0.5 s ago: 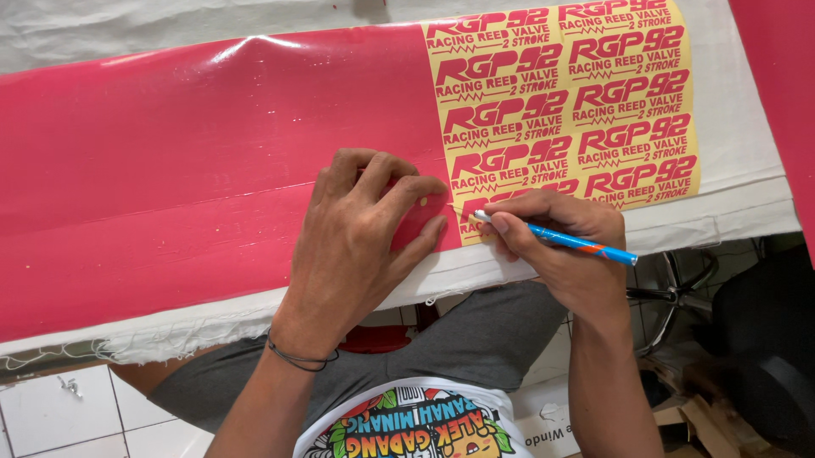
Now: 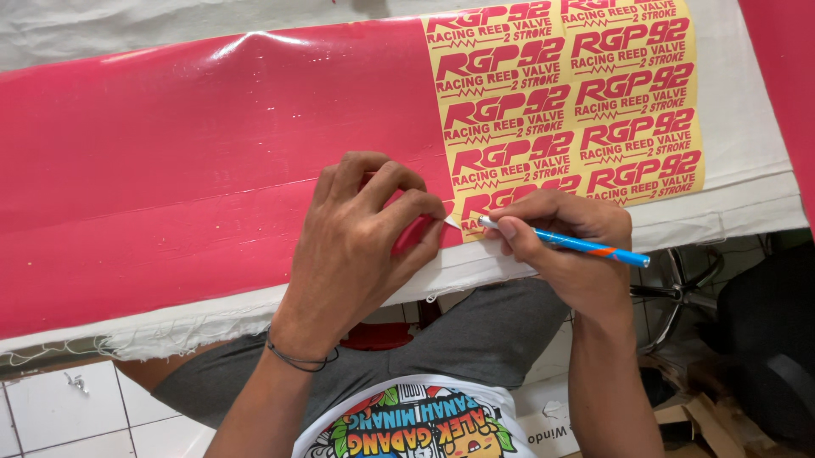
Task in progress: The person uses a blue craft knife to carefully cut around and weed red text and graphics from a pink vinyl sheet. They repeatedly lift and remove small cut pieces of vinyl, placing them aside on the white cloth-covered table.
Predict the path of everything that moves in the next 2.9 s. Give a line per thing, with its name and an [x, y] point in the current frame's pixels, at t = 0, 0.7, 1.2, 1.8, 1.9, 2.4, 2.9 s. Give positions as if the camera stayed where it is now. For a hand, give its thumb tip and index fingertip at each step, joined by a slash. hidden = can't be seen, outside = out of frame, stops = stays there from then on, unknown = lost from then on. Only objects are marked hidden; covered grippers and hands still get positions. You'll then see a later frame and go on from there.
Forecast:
blue craft knife: [565, 242] [548, 238] [545, 247] [557, 256] stops
pink vinyl flap with white underside: [427, 229] [414, 234] [413, 235] [411, 240] [412, 240] [405, 241] [378, 242]
left hand: [440, 212]/[432, 216] [420, 212]/[414, 213] [411, 221]/[410, 221] [429, 227]/[408, 231] [429, 227]/[408, 231] [415, 222]/[409, 223] [406, 236]/[400, 228]
right hand: [500, 220]/[498, 215] [482, 223]/[482, 217] [480, 237]/[473, 222] [491, 237]/[493, 239] [488, 242]/[491, 244] [489, 239]/[490, 241] [483, 236]/[481, 222]

